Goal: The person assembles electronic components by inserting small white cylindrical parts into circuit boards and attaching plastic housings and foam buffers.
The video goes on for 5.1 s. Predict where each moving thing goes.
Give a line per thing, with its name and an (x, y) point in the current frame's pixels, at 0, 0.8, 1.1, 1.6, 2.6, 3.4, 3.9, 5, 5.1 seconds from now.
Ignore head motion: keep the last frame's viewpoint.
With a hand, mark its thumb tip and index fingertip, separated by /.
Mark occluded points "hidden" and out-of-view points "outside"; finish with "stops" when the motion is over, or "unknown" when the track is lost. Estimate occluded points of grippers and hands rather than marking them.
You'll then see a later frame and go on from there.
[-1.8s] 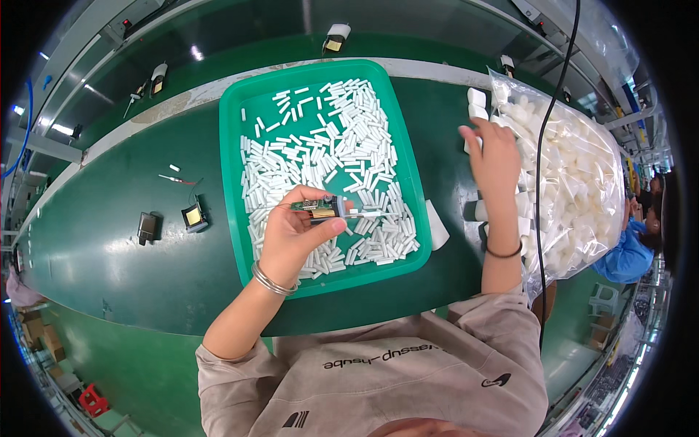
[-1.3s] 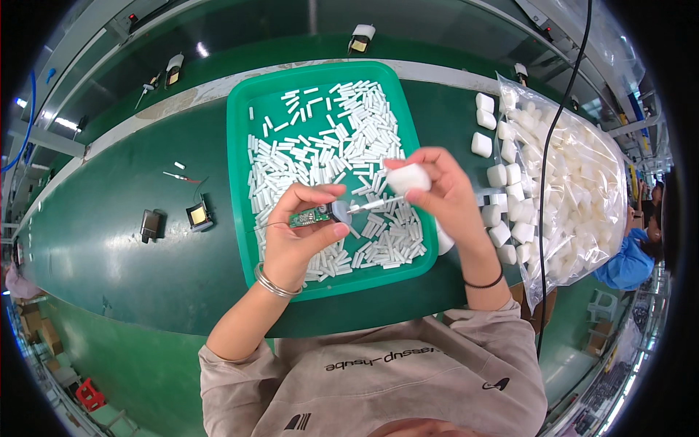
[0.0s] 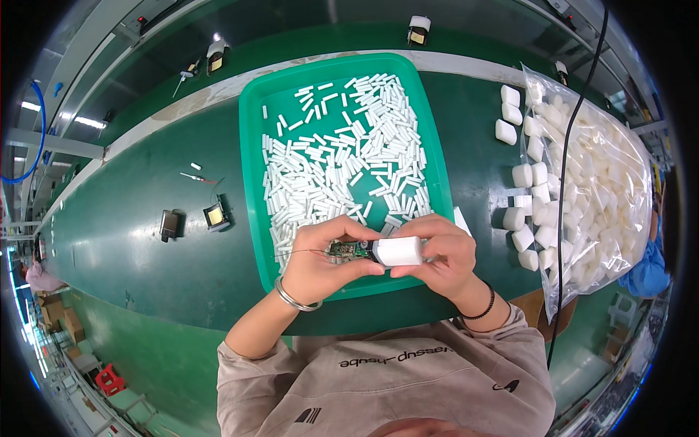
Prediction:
circuit board assembly with metal stem: (352, 250) (148, 108) (164, 74) stops
circuit board assembly with metal stem: (189, 72) (189, 72) (189, 72) (209, 45) (325, 197) (360, 242) (333, 218) (352, 251) (355, 251)
white foam block: (399, 251) (154, 86) (172, 61) stops
white foam block: (522, 175) (522, 175) (522, 175) (522, 175) (522, 175) (522, 175) (496, 171) (407, 240) (405, 245)
small white cylindrical sleeve: hidden hidden hidden (392, 230) (400, 231) (397, 238) (390, 213) hidden hidden
left hand: (379, 268)/(374, 239) (156, 104)/(155, 102) (161, 85)/(126, 96) (226, 47)/(209, 50) (353, 216)/(335, 182) (388, 261)/(378, 227) (365, 238)/(353, 204) (390, 269)/(379, 230) (389, 268)/(379, 232)
right hand: (389, 274)/(418, 256) (387, 266)/(380, 227) (395, 254)/(387, 240) (395, 237)/(394, 226) (397, 240)/(398, 230) (418, 237)/(421, 214) (494, 183)/(503, 167) (402, 253)/(413, 226) (398, 262)/(410, 233)

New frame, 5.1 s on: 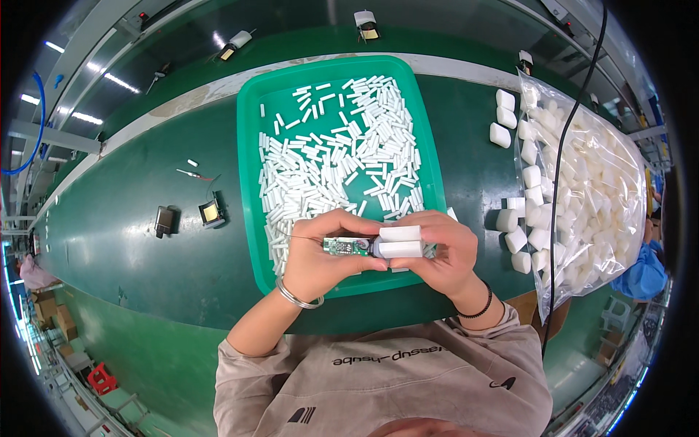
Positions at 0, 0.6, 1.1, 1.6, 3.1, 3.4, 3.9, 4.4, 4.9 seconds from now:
circuit board assembly with metal stem: (349, 247) (355, 241) (225, 139) hidden (160, 100) stops
circuit board assembly with metal stem: (159, 73) (159, 73) (159, 73) (159, 73) (284, 191) (284, 207) (294, 223) (298, 227) (322, 253)
white foam block: (400, 241) (404, 237) (265, 122) (140, 99) (165, 86) stops
small white cylindrical sleeve: hidden hidden hidden hidden (379, 198) (375, 220) (384, 223) (393, 217) (371, 243)
left hand: (383, 266)/(374, 229) (389, 256)/(374, 229) (261, 148)/(245, 129) (133, 93)/(114, 118) (303, 201)/(295, 174) (312, 222)/(301, 188) (335, 246)/(317, 204) (338, 240)/(321, 205) (363, 265)/(354, 232)
right hand: (392, 260)/(405, 231) (402, 248)/(423, 229) (392, 239)/(406, 194) (488, 273)/(402, 246) (377, 203)/(383, 194) (379, 226)/(375, 214) (383, 228)/(380, 216) (387, 226)/(387, 213) (372, 251)/(376, 237)

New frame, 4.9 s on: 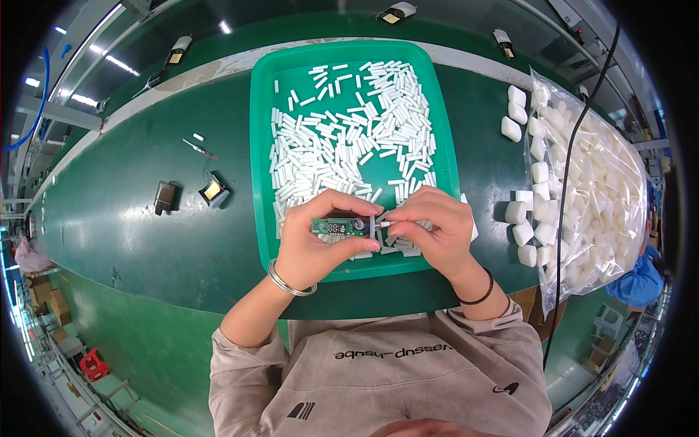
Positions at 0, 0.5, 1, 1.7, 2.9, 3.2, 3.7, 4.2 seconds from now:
circuit board assembly with metal stem: (343, 227) (327, 212) (307, 208) (353, 234) (198, 66) (182, 48) stops
circuit board assembly with metal stem: (155, 80) (155, 80) (155, 80) (155, 80) (155, 80) outside (354, 172) (321, 198)
white foam block: (510, 129) (485, 142) (433, 169) (399, 239) (210, 53) (185, 33) stops
small white cylindrical sleeve: (386, 224) (387, 213) (370, 193) hidden hidden hidden hidden hidden
left hand: (377, 247)/(369, 212) (366, 235)/(358, 201) (346, 221)/(328, 185) (377, 260)/(371, 223) (204, 49)/(192, 37) (223, 51)/(215, 36) (368, 198)/(334, 166) (345, 222)/(327, 171)
right hand: (387, 233)/(392, 218) (483, 121)/(487, 114) (429, 183)/(430, 156) (390, 251)/(401, 216) (388, 249)/(389, 235) (385, 240)/(388, 231) (414, 206)/(413, 195) (415, 217)/(412, 202)

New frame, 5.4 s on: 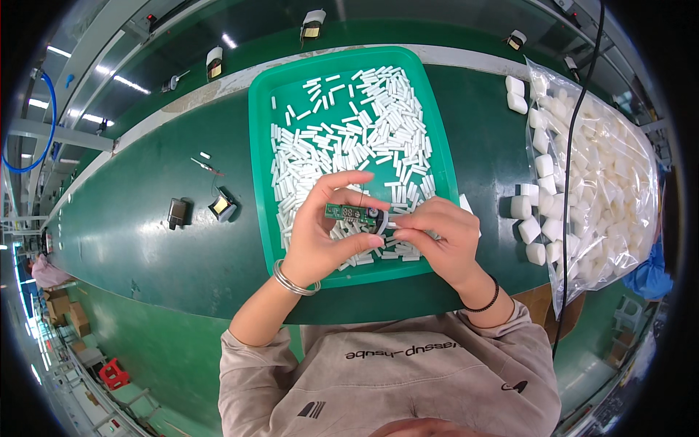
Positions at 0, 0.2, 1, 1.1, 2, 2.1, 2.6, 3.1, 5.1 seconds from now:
circuit board assembly with metal stem: (356, 216) (360, 220) (342, 205) (339, 210) (358, 233) (356, 234) (355, 236) (318, 205) (178, 91)
circuit board assembly with metal stem: (171, 83) (171, 83) (171, 83) (171, 83) (171, 83) (171, 83) (171, 83) (171, 83) (358, 208)
white foam block: (521, 206) (521, 206) (480, 187) (445, 200) (402, 233) (401, 235) (402, 239) (367, 203) (183, 77)
left hand: (382, 245)/(365, 179) (386, 250)/(370, 181) (372, 229)/(347, 179) (368, 234)/(346, 195) (386, 256)/(375, 220) (387, 254)/(373, 211) (389, 255)/(374, 207) (363, 228)/(361, 179) (358, 217)/(365, 195)
right hand: (398, 236)/(401, 220) (403, 233)/(408, 221) (479, 197)/(474, 164) (445, 215)/(436, 166) (396, 259)/(427, 199) (393, 261)/(420, 207) (390, 255)/(423, 229) (382, 261)/(430, 160) (425, 202)/(425, 187)

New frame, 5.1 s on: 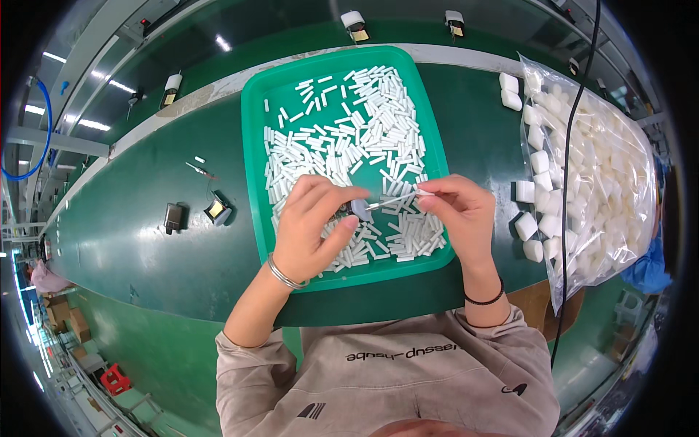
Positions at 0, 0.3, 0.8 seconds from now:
small white cylindrical sleeve: (424, 192) (421, 192) (398, 217)
left hand: (351, 219)/(358, 196) (352, 223)/(361, 198) (375, 236)/(371, 199)
right hand: (419, 202)/(419, 186) (424, 199)/(423, 184) (403, 218)/(403, 209)

